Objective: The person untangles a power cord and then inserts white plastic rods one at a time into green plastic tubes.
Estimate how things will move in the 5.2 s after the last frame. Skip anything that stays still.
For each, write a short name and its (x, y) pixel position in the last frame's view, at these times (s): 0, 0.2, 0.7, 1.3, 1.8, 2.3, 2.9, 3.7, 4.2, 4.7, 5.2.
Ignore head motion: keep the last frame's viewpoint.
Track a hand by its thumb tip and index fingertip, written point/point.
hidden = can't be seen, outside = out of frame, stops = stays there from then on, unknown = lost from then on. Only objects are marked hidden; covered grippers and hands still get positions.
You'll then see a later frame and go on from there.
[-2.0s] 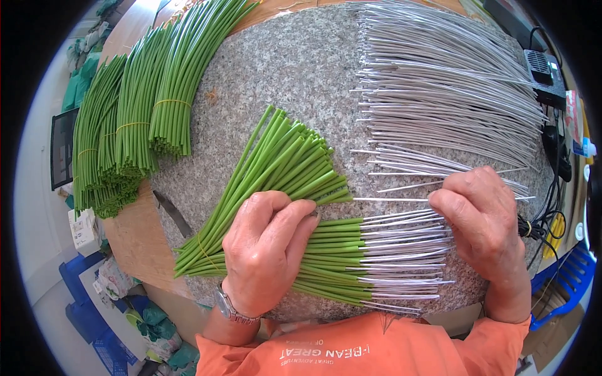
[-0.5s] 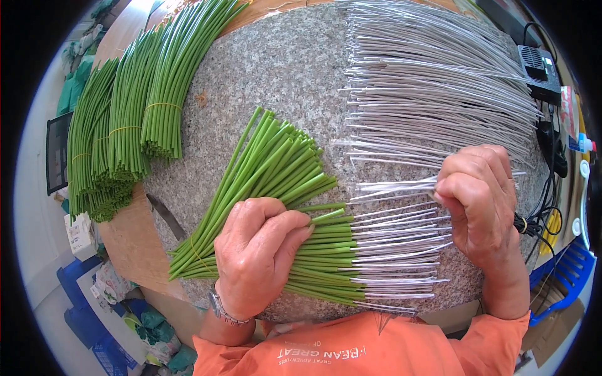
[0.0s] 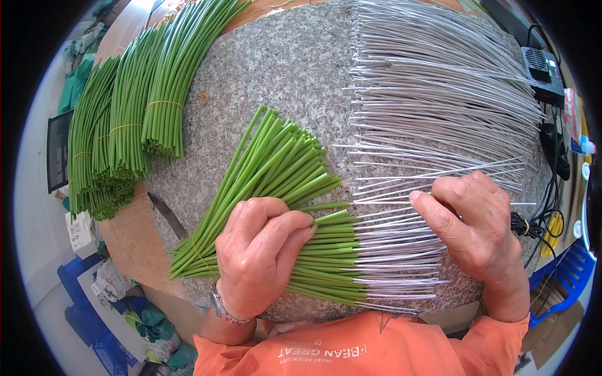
white plastic rod: hidden hidden hidden (433, 185) (434, 175) (439, 163) (445, 172) (431, 198) (426, 219) hidden hidden
white plastic rod: hidden hidden hidden hidden hidden hidden hidden hidden hidden (430, 165) (452, 151)
left hand: (303, 230)/(304, 219) (303, 230)/(303, 219) (301, 232)/(299, 220) (305, 229)/(306, 216) (299, 223)/(296, 202) (301, 223)/(300, 201) (300, 222)/(300, 202) (300, 226)/(302, 202) (307, 233)/(308, 213) (303, 224)/(303, 203) (304, 224)/(301, 197)
right hand: (430, 221)/(422, 199) (425, 225)/(417, 204) (414, 239)/(405, 215) (436, 193)/(437, 184) (434, 176)/(442, 173) (443, 163)/(452, 160) (446, 177)/(454, 173) (427, 215)/(418, 191) (380, 257)/(369, 236) (429, 168)/(438, 162) (452, 154)/(458, 149)

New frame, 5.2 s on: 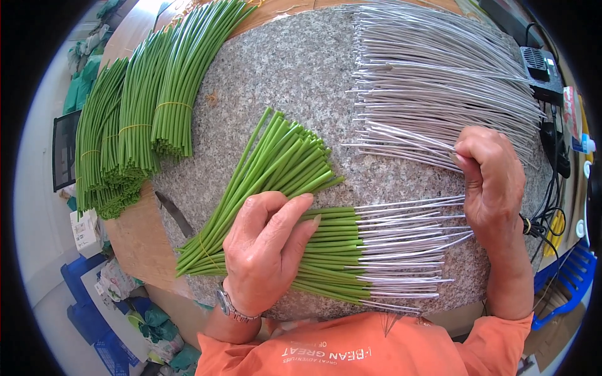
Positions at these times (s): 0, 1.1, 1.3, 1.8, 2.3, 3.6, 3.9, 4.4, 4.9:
white plastic rod: (451, 150) (429, 188) (429, 193) (425, 214) hidden hidden hidden hidden hidden
white plastic rod: (451, 153) (429, 189) (424, 198) (407, 244) (431, 192) (426, 197) (422, 203) (421, 212) hidden
white plastic rod: hidden (429, 189) (424, 199) (407, 244) (431, 193) (426, 199) (422, 207) (401, 246) (429, 188)
left hand: (308, 223)/(306, 196) (310, 228)/(307, 201) (307, 228)/(307, 200) (308, 228)/(312, 209) stops
right hand: (452, 154)/(458, 149) (427, 208)/(422, 184) (425, 213)/(420, 192) (395, 264)/(394, 245) (436, 217)/(430, 190) (428, 215)/(417, 191) (424, 223)/(415, 200) (394, 260)/(388, 240) (421, 206)/(410, 179)

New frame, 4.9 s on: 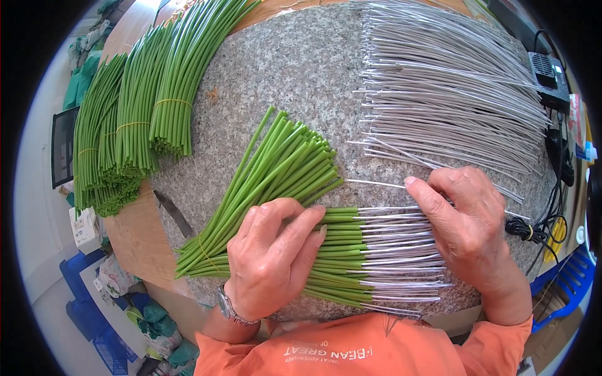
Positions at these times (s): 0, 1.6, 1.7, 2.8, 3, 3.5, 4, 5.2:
white plastic rod: hidden (446, 170) (446, 171) (436, 188) (443, 188) (442, 194) (422, 204) (422, 204)
left hand: (312, 233)/(316, 211) (318, 236)/(319, 216) (319, 236)/(319, 216) (314, 236)/(311, 201) (316, 238)/(314, 206) (322, 245)/(319, 208) (325, 243)/(311, 193) (327, 246)/(318, 194)
right hand: (426, 210)/(416, 183) (449, 188)/(451, 169) (452, 188)/(452, 171) (446, 200)/(441, 187) (448, 199)/(446, 189) (449, 204)/(448, 195) (447, 196)/(452, 195) (443, 195)/(447, 190)

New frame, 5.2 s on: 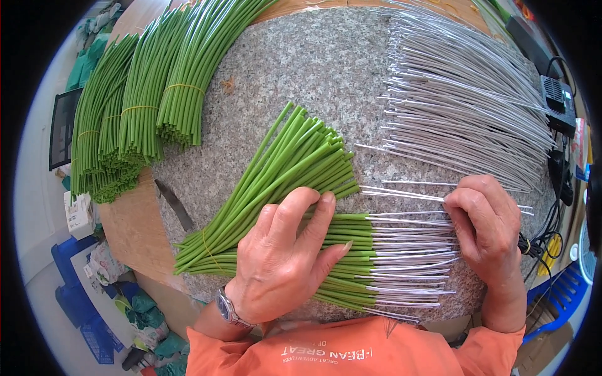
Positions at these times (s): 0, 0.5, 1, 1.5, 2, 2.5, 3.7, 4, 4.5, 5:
white plastic rod: (446, 199) (447, 204) (447, 204) (442, 207) (434, 222) (433, 212) hidden hidden hidden hidden
white plastic rod: (446, 200) (447, 204) (447, 205) (443, 208) (429, 225) (428, 267) (443, 202) (441, 210) (443, 212) (408, 236)
left hand: (332, 248)/(329, 195) (332, 249)/(330, 197) (332, 250)/(331, 198) (334, 250)/(337, 203) (336, 251)/(338, 207) (337, 252)/(337, 207) (338, 252)/(335, 208) (338, 254)/(334, 208) (338, 255)/(336, 210) (337, 259)/(335, 215)
right hand: (450, 205)/(455, 201) (449, 209)/(455, 205) (449, 208)/(456, 207) (446, 210)/(450, 207) (432, 230)/(429, 220) (433, 261)/(433, 253) (451, 217)/(447, 198) (449, 223)/(444, 206) (450, 221)/(447, 208) (416, 240)/(410, 230)

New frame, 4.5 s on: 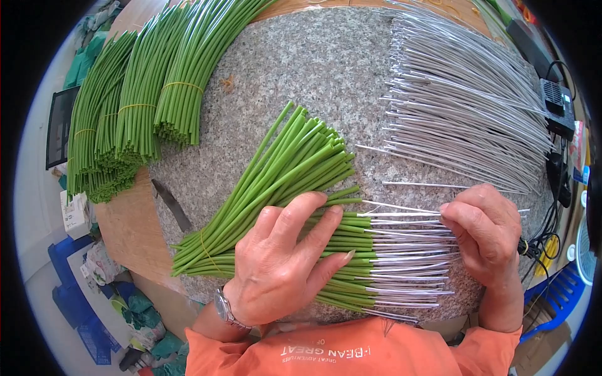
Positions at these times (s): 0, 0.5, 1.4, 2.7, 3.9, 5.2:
white plastic rod: (442, 213) (407, 237) (443, 207) (439, 205) hidden hidden
white plastic rod: (456, 186) (456, 186) (456, 186) (456, 186) (448, 205) (436, 210)
right hand: (449, 222)/(447, 209) (415, 241)/(410, 232) (451, 226)/(444, 208) (405, 243)/(391, 216) (435, 217)/(430, 199) (394, 215)/(387, 203)

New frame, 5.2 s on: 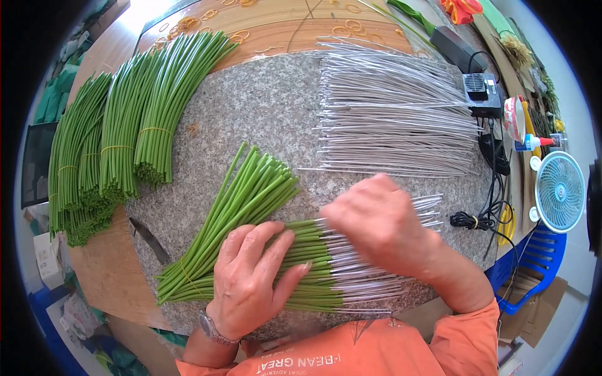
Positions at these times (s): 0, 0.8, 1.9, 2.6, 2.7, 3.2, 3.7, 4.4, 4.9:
white plastic rod: (381, 172) (377, 181) (387, 208) (383, 212) (376, 220) hidden hidden hidden hidden
white plastic rod: hidden hidden hidden hidden hidden (386, 180) (379, 183) (385, 192) (377, 196)
left hand: (298, 267)/(288, 235) (294, 261)/(289, 233) (278, 246)/(283, 222) (280, 246)/(286, 224) (282, 247)/(288, 229) (280, 246)/(281, 225) (287, 251)/(286, 226) (293, 256)/(287, 227) (292, 260)/(284, 232)
right hand: (342, 221)/(333, 212) (386, 184)/(386, 180) (391, 215)/(376, 202) (372, 224)/(361, 212) (354, 243)/(345, 230) (385, 184)/(390, 178) (383, 195)/(376, 181) (381, 208)/(367, 188) (374, 212)/(351, 192)

